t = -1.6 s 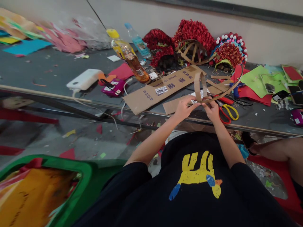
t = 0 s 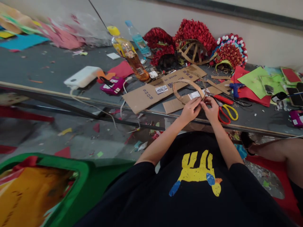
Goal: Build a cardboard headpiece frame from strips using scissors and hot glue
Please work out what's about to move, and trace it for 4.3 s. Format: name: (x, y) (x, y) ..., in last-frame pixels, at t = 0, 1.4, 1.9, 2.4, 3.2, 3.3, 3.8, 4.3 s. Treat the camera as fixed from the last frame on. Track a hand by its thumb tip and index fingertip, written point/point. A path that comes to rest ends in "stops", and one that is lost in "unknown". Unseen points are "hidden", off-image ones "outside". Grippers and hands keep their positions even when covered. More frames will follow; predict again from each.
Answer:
cardboard strip headpiece frame: (190, 92) (195, 91) (193, 87) (193, 91) (197, 93) (198, 93) (199, 94) (194, 104)
left hand: (200, 105)/(203, 99) (198, 103)/(200, 99) (181, 91)/(186, 91) (175, 92)/(178, 93) (177, 91)/(179, 84) (178, 97)/(179, 86) (175, 114)/(177, 99) (176, 113)/(174, 96)
right hand: (200, 102)/(203, 100) (206, 100)/(201, 102) (205, 99)/(203, 98) (211, 97)/(208, 97) (203, 102)/(207, 99) (201, 104)/(205, 101) (199, 108)/(202, 107) (189, 122)/(192, 118)

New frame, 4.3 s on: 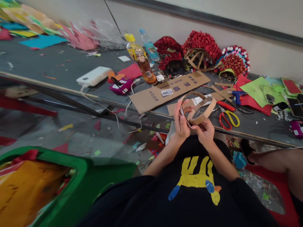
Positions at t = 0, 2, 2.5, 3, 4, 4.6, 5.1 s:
cardboard strip headpiece frame: (197, 109) (215, 119) (215, 117) (206, 113) (211, 105) (216, 94) (215, 96)
right hand: (192, 126)/(195, 122) (195, 122)/(198, 120) (196, 121)/(198, 119) (196, 131)/(197, 123) (218, 121)/(222, 113) (214, 110)/(212, 108) (211, 111)/(211, 109)

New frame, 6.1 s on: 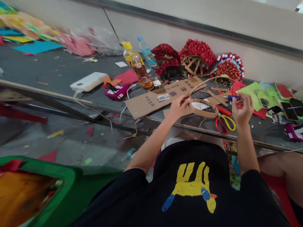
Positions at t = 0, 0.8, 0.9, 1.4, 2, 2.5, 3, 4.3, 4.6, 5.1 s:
cardboard strip headpiece frame: (203, 105) (204, 104) (204, 103) (204, 104) (204, 105) (206, 106) (215, 103) (215, 107) (214, 107) (211, 109)
left hand: (190, 99)/(191, 98) (188, 97)/(189, 98) (188, 97)/(189, 98) (187, 97)/(189, 98) (186, 98)/(188, 99) (189, 101)/(191, 101) (198, 109)/(201, 110) (214, 121)/(211, 123) (212, 120)/(211, 123) (211, 120)/(210, 122)
right hand: (234, 99)/(235, 95) (218, 99)/(222, 100) (219, 101)/(222, 101) (222, 107)/(224, 103) (221, 108)/(217, 102) (223, 108)/(221, 103) (219, 113)/(223, 107) unknown

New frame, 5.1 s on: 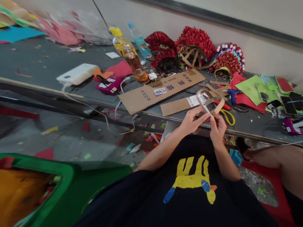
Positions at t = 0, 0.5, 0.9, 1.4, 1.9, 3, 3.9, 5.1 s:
cardboard strip headpiece frame: (210, 103) (197, 97) (195, 94) (194, 96) (195, 95) (195, 94) (194, 93) (192, 93)
blue hot glue gun: (233, 93) (233, 93) (233, 93) (233, 94) (239, 85) (215, 108) (215, 109) (234, 96)
left hand: (210, 115)/(209, 117) (202, 106)/(202, 106) (199, 106)/(197, 108) (198, 104)/(196, 106) (198, 104)/(195, 97) stops
right hand: (211, 118)/(210, 118) (219, 110)/(217, 110) (231, 107)/(231, 107) (228, 94)/(235, 94) (236, 88)/(232, 90) (212, 115)/(214, 115) (212, 116)/(215, 116) (229, 100)/(233, 99)

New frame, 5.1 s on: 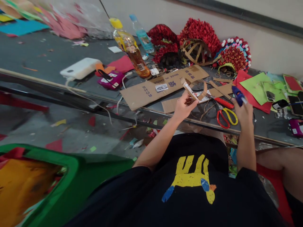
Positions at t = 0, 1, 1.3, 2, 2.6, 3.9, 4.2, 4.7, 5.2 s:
cardboard strip headpiece frame: (195, 90) (200, 93) (199, 93) (200, 97) (201, 97) (198, 100) (199, 101) (199, 100) (191, 99)
left hand: (199, 101)/(197, 95) (203, 106)/(201, 100) (202, 106)/(200, 100) (206, 114)/(201, 113) (206, 112)/(207, 108) (206, 115)/(200, 115) (205, 116)/(199, 116) (205, 119)/(200, 120) (173, 107)/(175, 104)
right hand: (232, 99)/(237, 98) (241, 95)/(246, 91) (246, 90)/(247, 87) (204, 108)/(205, 105) (211, 100)/(213, 102) (205, 103)/(207, 107) (204, 105)/(207, 107) (215, 110)/(215, 105) (221, 106)/(220, 100)

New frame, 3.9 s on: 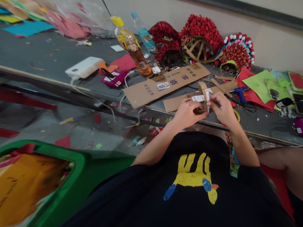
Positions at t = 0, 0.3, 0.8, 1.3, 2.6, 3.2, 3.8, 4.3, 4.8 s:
cardboard strip headpiece frame: (200, 98) (200, 98) (201, 98) (192, 97) (215, 104) (205, 94) (208, 100) (208, 104) (225, 104)
left hand: (207, 113)/(201, 113) (207, 114)/(200, 115) (207, 117)/(202, 119) (174, 105)/(177, 102) (199, 121)/(196, 117) (215, 108)/(212, 110) (214, 111)/(211, 111) (218, 117)/(220, 116) (215, 121)/(205, 94)
right hand: (206, 101)/(209, 105) (205, 103)/(208, 105) (216, 108)/(217, 103) (222, 104)/(222, 98) (230, 103)/(235, 102) (218, 112)/(220, 108) (214, 113)/(214, 110) (222, 108)/(223, 108) (238, 105)/(236, 106)

